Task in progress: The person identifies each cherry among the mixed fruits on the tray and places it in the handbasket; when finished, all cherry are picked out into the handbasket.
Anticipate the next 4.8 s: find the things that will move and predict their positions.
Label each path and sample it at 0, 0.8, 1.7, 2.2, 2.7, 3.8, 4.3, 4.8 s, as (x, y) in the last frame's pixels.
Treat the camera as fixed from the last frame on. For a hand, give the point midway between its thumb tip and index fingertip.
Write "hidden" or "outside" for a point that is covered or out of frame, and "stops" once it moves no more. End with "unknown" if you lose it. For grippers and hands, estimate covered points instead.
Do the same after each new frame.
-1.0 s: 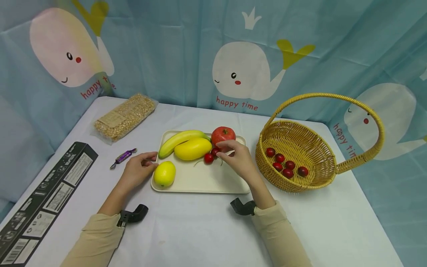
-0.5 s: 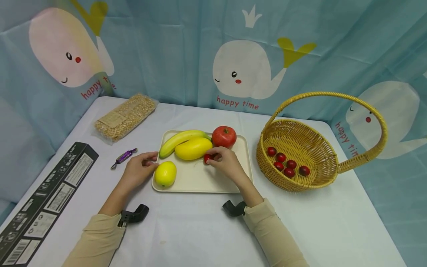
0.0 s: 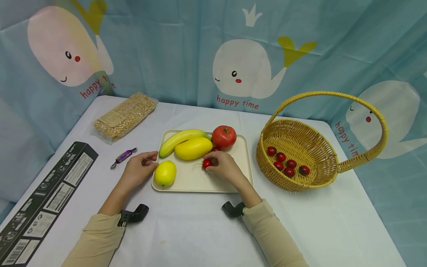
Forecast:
bright red cherry: (207, 164) (203, 168) (255, 141) (298, 150) (295, 155) (287, 162) stops
right hand: (200, 165) (197, 169) (251, 141) (294, 149) (293, 154) (289, 158) (284, 147) (238, 140)

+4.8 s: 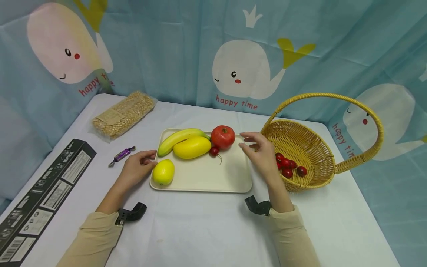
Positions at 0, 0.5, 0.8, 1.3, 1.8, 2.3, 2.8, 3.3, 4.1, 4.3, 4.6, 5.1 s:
dark red cherry: (215, 151) (215, 151) (214, 151) (215, 154) (213, 159) (212, 160) (215, 154) (243, 137) (288, 152) (286, 157) (285, 158) (284, 160)
right hand: (237, 140) (208, 150) (207, 153) (207, 154) (207, 158) (206, 162) (209, 156) (237, 138) (283, 152) (282, 156) (281, 158) (280, 160)

